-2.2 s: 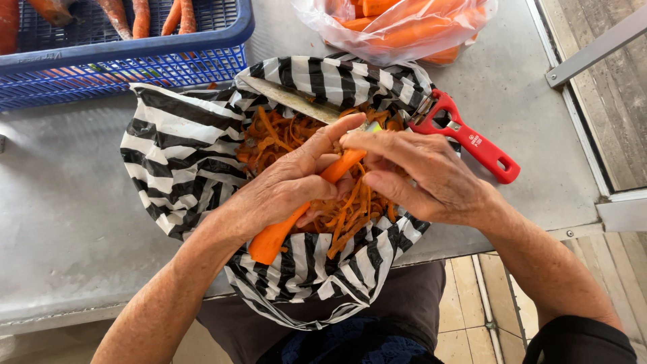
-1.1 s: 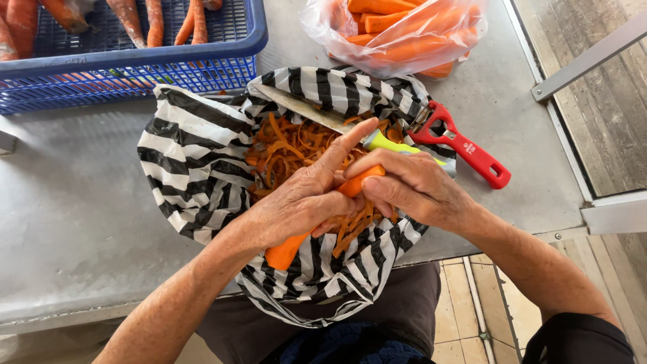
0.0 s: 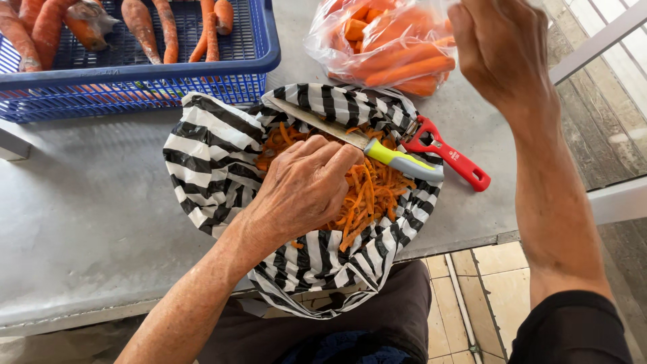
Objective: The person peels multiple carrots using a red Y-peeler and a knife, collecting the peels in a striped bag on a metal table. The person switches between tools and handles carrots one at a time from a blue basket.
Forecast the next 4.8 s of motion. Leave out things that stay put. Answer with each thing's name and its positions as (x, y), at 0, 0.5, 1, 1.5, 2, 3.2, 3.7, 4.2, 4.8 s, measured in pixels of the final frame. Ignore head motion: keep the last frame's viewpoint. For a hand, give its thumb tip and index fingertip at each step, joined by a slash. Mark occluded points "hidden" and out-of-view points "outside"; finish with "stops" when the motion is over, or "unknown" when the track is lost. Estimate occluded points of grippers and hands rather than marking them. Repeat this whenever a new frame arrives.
red Y-peeler: (446, 153) (446, 153) (446, 153) (432, 147) (430, 118) (472, 114) (410, 156) (420, 181) (353, 143)
slender tapered carrot: (210, 36) (210, 36) (210, 36) (210, 36) (210, 36) (324, 121) (301, 111) (254, 105) (284, 131)
left hand: (338, 171)/(351, 159) (329, 157)/(331, 154) (339, 174)/(332, 173) (290, 117)/(302, 107) (177, 13)/(161, 8) (273, 130)/(274, 153) (292, 112)/(307, 122) (233, 82)/(257, 87) (264, 98)/(295, 114)
right hand: (466, 14)/(464, 19) (392, 128)/(388, 122) (419, 140)/(418, 110) (437, 149)/(410, 118) (430, 131)/(412, 95) (427, 118)/(415, 85) (359, 158)/(347, 104) (400, 188)/(397, 142) (363, 153)/(357, 113)

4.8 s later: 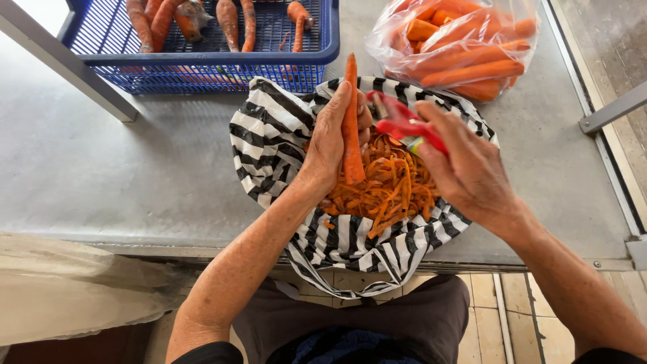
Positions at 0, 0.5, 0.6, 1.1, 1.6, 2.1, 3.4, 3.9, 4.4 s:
red Y-peeler: (412, 127) (398, 135) (388, 133) (381, 140) (389, 153) (383, 141) (375, 151) (378, 153) (377, 146)
slender tapered carrot: (351, 121) (345, 109) (351, 109) (329, 98) (306, 96) (351, 118) (339, 122) (310, 106) (341, 123)
left hand: (338, 88)/(363, 106) (328, 84)/(349, 95) (334, 86)/(355, 99) (306, 76)/(331, 86) (281, 63)/(311, 75) (334, 92)/(362, 99) (321, 91)/(347, 93) (287, 75)/(310, 84) (323, 97)/(345, 98)
right hand: (423, 146)/(422, 107) (400, 155)/(395, 121) (392, 158)/(386, 123) (386, 169)/(376, 137) (396, 174)/(383, 146) (386, 165)/(378, 134) (380, 176)/(371, 144) (382, 178)/(373, 147) (383, 171)/(375, 141)

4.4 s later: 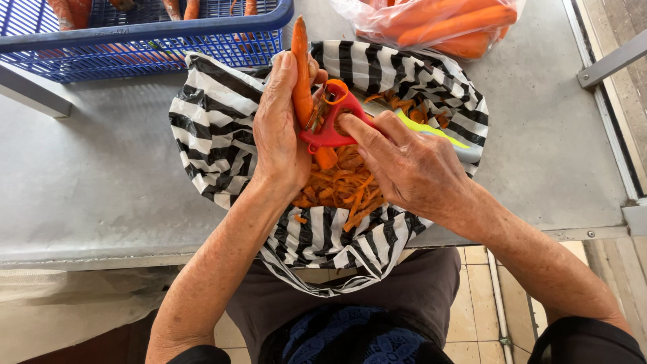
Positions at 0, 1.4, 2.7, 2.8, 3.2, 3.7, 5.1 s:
red Y-peeler: (349, 123) (350, 153) (363, 105) (357, 116) (353, 140) (349, 130) (350, 135)
slender tapered carrot: (303, 97) (235, 83) (316, 91) (309, 89) (245, 56) (298, 78) (248, 67)
left hand: (278, 64)/(307, 63) (171, 17)/(224, 38) (289, 31)/(320, 51) (274, 26)/(306, 45) outside/(235, 23) (256, 27)/(294, 56) (187, 0)/(233, 23)
right hand: (361, 151)/(347, 116) (371, 172)/(348, 143) (368, 138)/(359, 93) (367, 147)/(356, 103) (363, 165)/(350, 126) (362, 156)/(350, 113) (357, 158)/(345, 126)

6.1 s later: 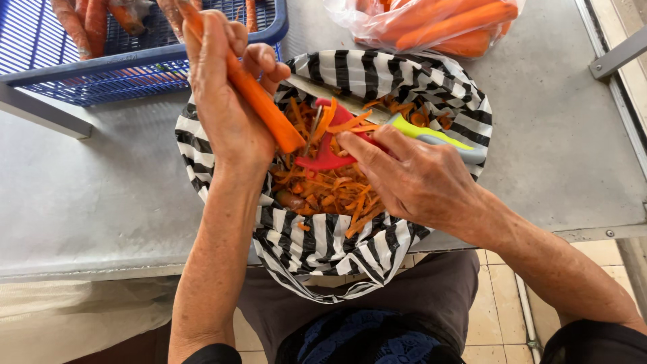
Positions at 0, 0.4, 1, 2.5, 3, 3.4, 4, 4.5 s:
red Y-peeler: (346, 144) (336, 141) (342, 143) (363, 144) (334, 149) (342, 143) (358, 142) (336, 152)
slender tapered carrot: (248, 86) (279, 95) (250, 92) (252, 95) (260, 92) (246, 90) (291, 108) (271, 100)
left hand: (205, 31)/(225, 39) (260, 44)/(273, 50) (208, 32)/(238, 59) (206, 40)/(249, 65) (206, 27)/(247, 52) (188, 22)/(237, 61) (254, 42)/(290, 71) (227, 39)/(263, 66)
right hand: (360, 165)/(343, 136) (356, 164)/(336, 134) (358, 163)/(342, 132) (382, 168)/(355, 131) (349, 172)/(331, 139) (362, 166)/(345, 128) (371, 164)/(353, 125) (350, 178)/(331, 143)

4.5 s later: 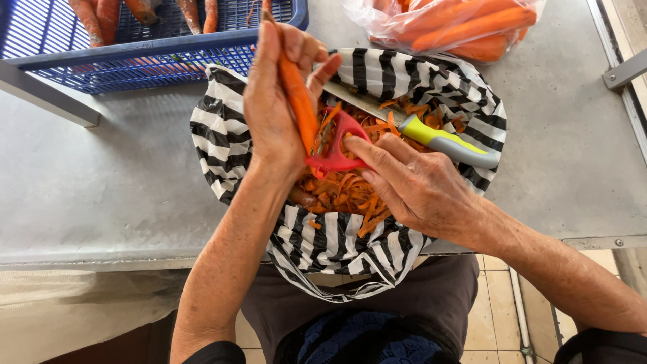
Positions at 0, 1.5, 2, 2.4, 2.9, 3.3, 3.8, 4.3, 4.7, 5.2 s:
red Y-peeler: (356, 149) (349, 166) (353, 179) (360, 129) (345, 173) (360, 147) (349, 167) (347, 154) (351, 165) (391, 170)
slender tapered carrot: (295, 93) (261, 86) (269, 90) (315, 106) (240, 88) (285, 99) (254, 94) (276, 93) (220, 87) (248, 94)
left hand: (257, 28)/(290, 58) (212, 28)/(262, 49) (233, 19)/(265, 64) (289, 41)/(315, 84) (192, 17)/(234, 52) (262, 29)/(292, 81) (208, 21)/(248, 55) (237, 29)/(272, 72) (168, 12)/(215, 49) (204, 11)/(248, 63)
right hand: (368, 175)/(352, 139) (364, 186)/(345, 161) (374, 197)/(350, 168) (375, 160)/(363, 127) (364, 191)/(345, 162) (373, 172)/(362, 140) (366, 188)/(347, 157) (364, 178)/(344, 149) (368, 186)/(349, 154) (406, 188)/(371, 154)

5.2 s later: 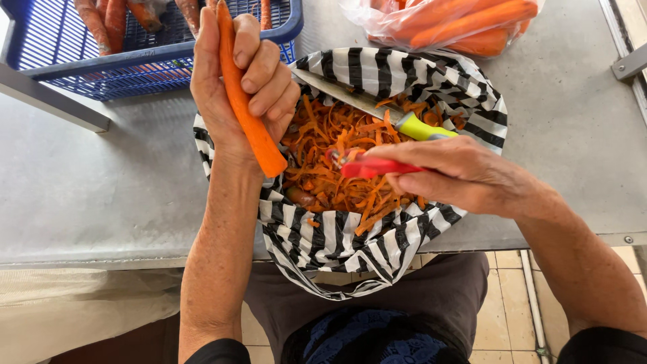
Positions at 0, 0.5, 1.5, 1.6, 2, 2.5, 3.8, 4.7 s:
red Y-peeler: (384, 167) (371, 187) (406, 146) (412, 154) (379, 148) (453, 94) (353, 138) (348, 140)
slender tapered carrot: (240, 95) (249, 104) (303, 113) (322, 128) (372, 170) (428, 118) (303, 108) (308, 112)
left hand: (194, 15)/(237, 64) (219, 22)/(246, 75) (316, 77)/(328, 98) (401, 157)/(390, 149) (394, 124)/(362, 128) (393, 106)/(385, 88) (256, 46)/(293, 68) (270, 45)/(312, 67)
right hand: (400, 184)/(364, 151) (388, 198)/(355, 165) (412, 158)/(381, 118) (407, 146)/(377, 108) (397, 154)/(360, 121) (437, 125)/(451, 49) (361, 165)/(347, 125) (359, 166)/(345, 136)

